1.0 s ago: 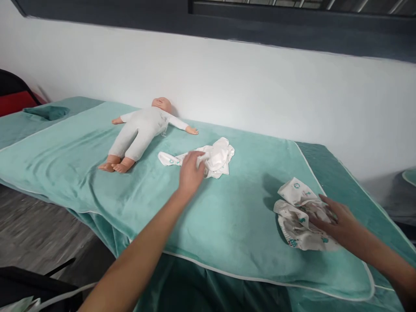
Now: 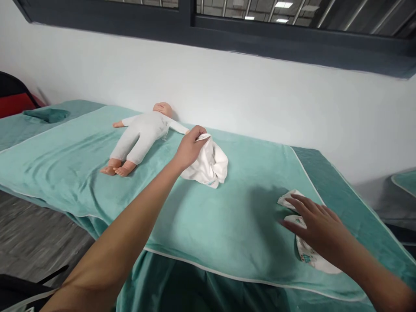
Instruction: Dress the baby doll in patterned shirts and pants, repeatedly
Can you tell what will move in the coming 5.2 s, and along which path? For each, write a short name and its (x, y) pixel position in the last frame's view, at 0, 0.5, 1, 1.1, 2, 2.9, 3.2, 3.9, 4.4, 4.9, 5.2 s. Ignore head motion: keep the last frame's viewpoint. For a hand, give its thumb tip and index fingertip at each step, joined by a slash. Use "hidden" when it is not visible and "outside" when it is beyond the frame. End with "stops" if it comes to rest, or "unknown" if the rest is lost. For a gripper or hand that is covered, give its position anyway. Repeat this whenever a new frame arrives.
patterned baby shirt: (208, 162) (210, 158) (228, 176) (227, 171) (225, 185) (222, 174) stops
left hand: (207, 138)/(205, 139) (207, 112)/(217, 107) (212, 133)/(226, 128) (204, 131)/(218, 127) (202, 156)/(206, 150) (212, 153)/(207, 148) (213, 154)/(207, 150) (214, 170)/(208, 160) (210, 190)/(206, 177) (172, 167)/(168, 154) (172, 156)/(172, 153)

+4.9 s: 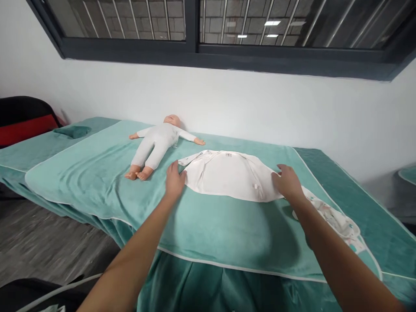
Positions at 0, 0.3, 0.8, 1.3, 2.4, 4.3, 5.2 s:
baby doll: (160, 138) (160, 138) (160, 138) (160, 138) (160, 138) (232, 168) (236, 171)
patterned baby shirt: (229, 176) (229, 176) (229, 176) (225, 174) (225, 174) (225, 174) (210, 180)
left hand: (185, 170)/(180, 160) (184, 161)/(183, 159) (178, 157)/(175, 152) (186, 161)/(187, 156) (185, 161)/(186, 156) (228, 167)/(226, 167) (208, 162)/(207, 156)
right hand: (272, 173)/(274, 167) (272, 173)/(275, 175) (282, 169)/(283, 163) (231, 168)/(236, 161) (227, 167)/(235, 160) unknown

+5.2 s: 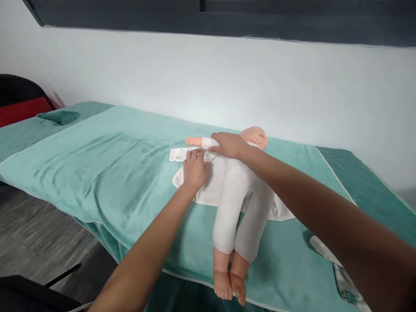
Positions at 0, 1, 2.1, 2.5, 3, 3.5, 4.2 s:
baby doll: (243, 178) (246, 184) (233, 173) (230, 173) (229, 175) (230, 177) (228, 167)
patterned baby shirt: (209, 184) (208, 184) (260, 198) (257, 197) (258, 199) (260, 193) (265, 196)
left hand: (209, 162)/(208, 155) (208, 155)/(207, 159) (218, 141)/(218, 147) (225, 141)/(224, 147) (236, 173)/(226, 184) (250, 154)/(253, 152) (268, 162)/(274, 161)
right hand: (209, 147)/(213, 145) (211, 155)/(215, 154) unknown

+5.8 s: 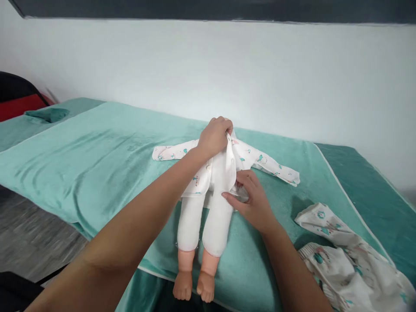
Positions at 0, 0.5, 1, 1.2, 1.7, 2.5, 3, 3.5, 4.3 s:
baby doll: (216, 173) (216, 173) (216, 173) (216, 173) (216, 173) (216, 173) (218, 173) (227, 160) (225, 159)
patterned baby shirt: (237, 163) (229, 167) (226, 171) (226, 171) (222, 170) (218, 169) (224, 167) (228, 153) (228, 153)
left hand: (221, 136)/(229, 137) (218, 136)/(221, 135) (220, 145)/(224, 136) (217, 146)/(221, 139) (193, 171)/(195, 170) (189, 162)/(190, 162) (204, 150)/(201, 146) (205, 143)/(201, 137) (182, 141)/(178, 140)
right hand: (226, 191)/(228, 180) (229, 192)/(224, 192) (238, 176)/(242, 196) (237, 180)/(239, 201) (246, 177)/(246, 188) (225, 202)/(222, 203) (245, 160)/(250, 162) (247, 162)/(252, 156) (271, 164)/(287, 156)

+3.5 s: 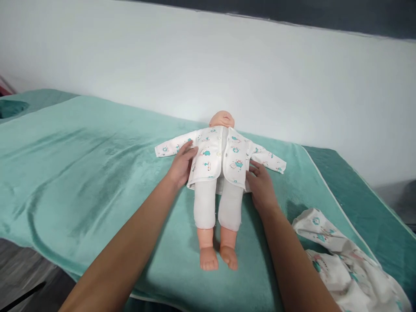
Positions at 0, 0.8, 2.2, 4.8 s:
patterned baby pants: (344, 264) (344, 264) (336, 266) (201, 277)
left hand: (197, 146)/(193, 139) (171, 144)/(166, 143) (184, 186)/(187, 177) unknown
right hand: (242, 167)/(246, 160) (265, 168)/(280, 159) (322, 275)/(323, 251) (214, 265)/(217, 258)

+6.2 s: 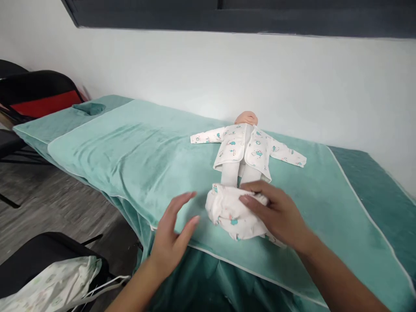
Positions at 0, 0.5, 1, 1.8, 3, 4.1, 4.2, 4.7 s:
patterned baby pants: (237, 212) (249, 166) (255, 175) (234, 181) (243, 217) (241, 202) (240, 199) (234, 192)
left hand: (194, 217)/(194, 195) (240, 107)/(228, 115) (256, 154)/(247, 153) (246, 146)/(247, 147) (252, 194)/(251, 192) (262, 189)/(262, 185) (251, 174)/(252, 172) (242, 171)/(236, 169)
right hand: (240, 194)/(238, 194) (269, 113)/(267, 132) (290, 94)/(287, 120) (238, 179)/(233, 181) (260, 193)/(251, 193) (273, 189)/(273, 190) (274, 182)/(272, 183) (263, 178)/(262, 172)

